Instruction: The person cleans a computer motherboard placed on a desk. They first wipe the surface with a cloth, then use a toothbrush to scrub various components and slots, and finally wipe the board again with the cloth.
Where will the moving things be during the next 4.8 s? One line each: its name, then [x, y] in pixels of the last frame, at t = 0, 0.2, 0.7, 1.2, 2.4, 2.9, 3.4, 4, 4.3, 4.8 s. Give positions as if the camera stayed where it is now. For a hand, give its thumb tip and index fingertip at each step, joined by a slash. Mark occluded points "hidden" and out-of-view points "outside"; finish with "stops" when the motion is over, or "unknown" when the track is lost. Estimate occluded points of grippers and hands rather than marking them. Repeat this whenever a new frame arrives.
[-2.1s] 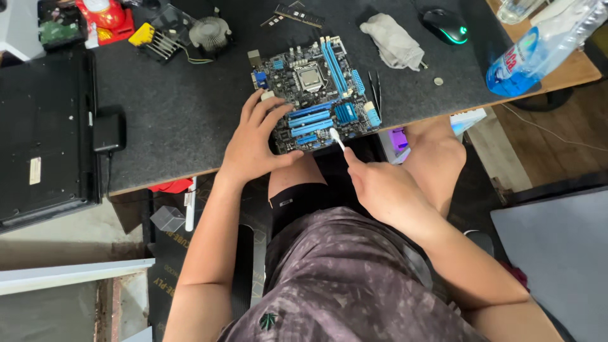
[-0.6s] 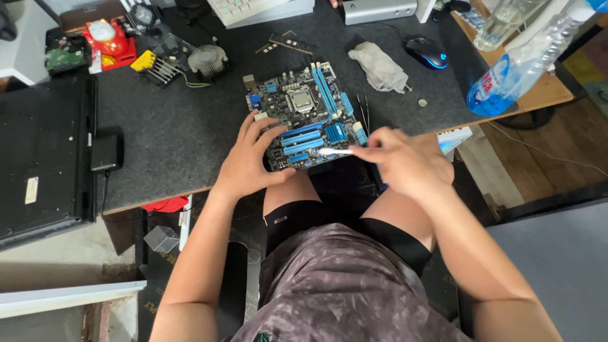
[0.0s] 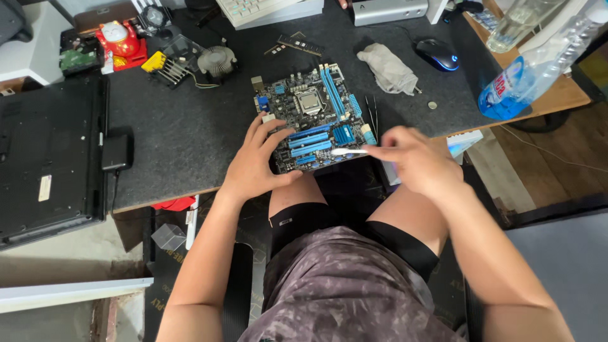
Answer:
black and blue motherboard: [313, 122] [308, 124] [310, 125] [309, 124] [302, 126] stops
white and pink toothbrush: [365, 152] [364, 158] [377, 168] [367, 166] [367, 164] [348, 162] [334, 196] [335, 196] [357, 156] [349, 167]
left hand: [303, 176]/[294, 133] [302, 177]/[292, 134] [302, 178]/[292, 134] [302, 177]/[291, 134] [327, 182]/[299, 141] [319, 174]/[298, 149] stops
right hand: [396, 162]/[369, 155] [407, 179]/[379, 165] [386, 190]/[379, 173] [372, 185]/[367, 166] [370, 161]/[375, 139] [348, 156]/[356, 138] [332, 193]/[348, 168] [328, 198]/[343, 166] [352, 148]/[347, 132] [346, 160]/[339, 144]

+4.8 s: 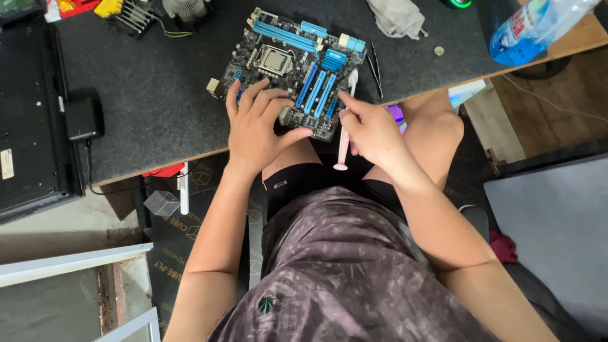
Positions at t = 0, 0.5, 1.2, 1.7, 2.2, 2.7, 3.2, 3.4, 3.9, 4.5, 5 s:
white and pink toothbrush: [347, 122] [428, 106] [358, 97] [360, 98] [366, 101] [345, 143] [353, 171] [375, 127] [364, 134] [329, 160] [333, 159]
left hand: [314, 133]/[290, 105] [313, 134]/[288, 106] [315, 134]/[290, 105] [315, 134]/[291, 105] [315, 135]/[290, 105] [313, 135]/[287, 104] [313, 135]/[288, 107] [302, 118]/[289, 111] [302, 120]/[292, 106] [245, 76]/[227, 53] [238, 72]/[232, 62]
right hand: [344, 113]/[336, 96] [409, 89]/[413, 80] [341, 90]/[359, 89] [342, 90]/[357, 94] [343, 101]/[353, 92] [326, 139]/[339, 134] [343, 170]/[336, 166] [372, 126]/[375, 122] [362, 135]/[363, 131] [321, 159]/[322, 156] [327, 160]/[330, 157]

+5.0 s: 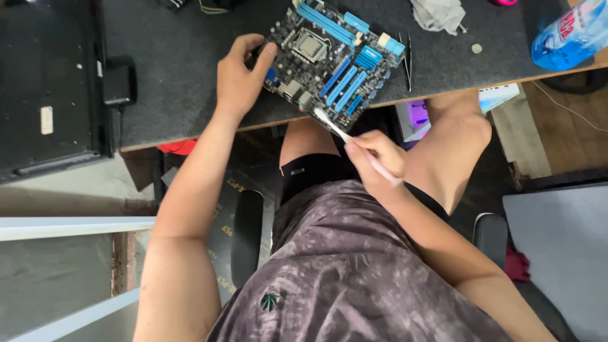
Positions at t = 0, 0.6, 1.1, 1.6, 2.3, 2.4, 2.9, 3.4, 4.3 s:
white and pink toothbrush: [356, 145] [368, 148] [373, 146] [399, 131] [358, 136] [365, 144] [391, 151] [384, 132] [402, 109]
right hand: [350, 145]/[353, 143] [365, 142]/[371, 150] [367, 139]/[372, 145] [398, 130]/[403, 130] [355, 130]/[359, 138] [360, 143]/[361, 141] [389, 150]/[393, 151] [381, 134]/[386, 129] [394, 112]/[397, 105]

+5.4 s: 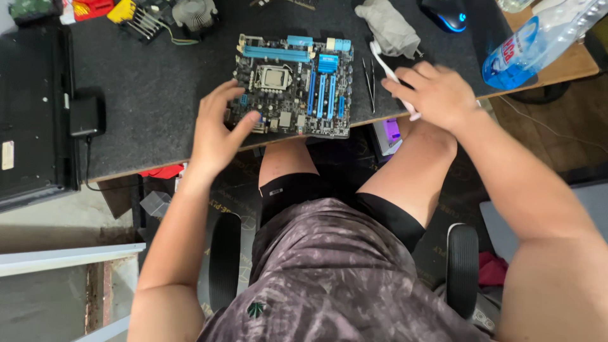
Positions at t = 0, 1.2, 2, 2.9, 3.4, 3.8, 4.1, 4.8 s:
black and blue motherboard: [291, 87] [291, 93] [291, 94] [291, 95] [290, 95] [273, 103] stops
white and pink toothbrush: [394, 80] hidden [372, 70] stops
light grey cloth: [389, 28] [341, 37] [334, 42] [357, 83] [359, 66] [343, 56] [332, 58] [335, 107]
left hand: [256, 114]/[245, 91] [316, 76]/[313, 44] [313, 75]/[305, 42] [312, 75]/[306, 43] [311, 77]/[308, 46] [294, 89]/[295, 54] [290, 90]/[290, 55] [290, 90]/[288, 55]
right hand: [411, 94]/[387, 82] [345, 55]/[332, 35] [347, 38]/[329, 19] [363, 67]/[352, 76] [372, 57]/[352, 56] [342, 61]/[339, 37] [335, 71]/[327, 57] [347, 126]/[332, 106]

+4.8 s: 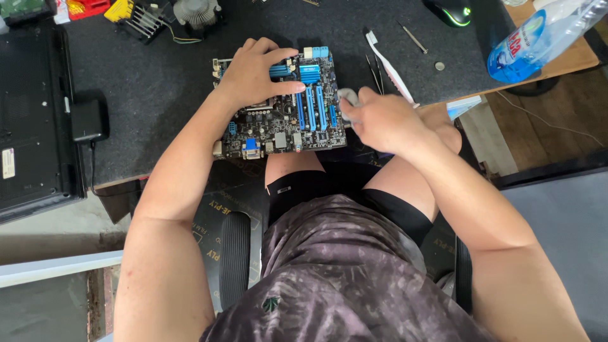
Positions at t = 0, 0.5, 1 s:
light grey cloth: [349, 105] [361, 121] [374, 126]
right hand: [358, 123]/[342, 103] [367, 133]/[357, 106] [381, 132]/[371, 110]

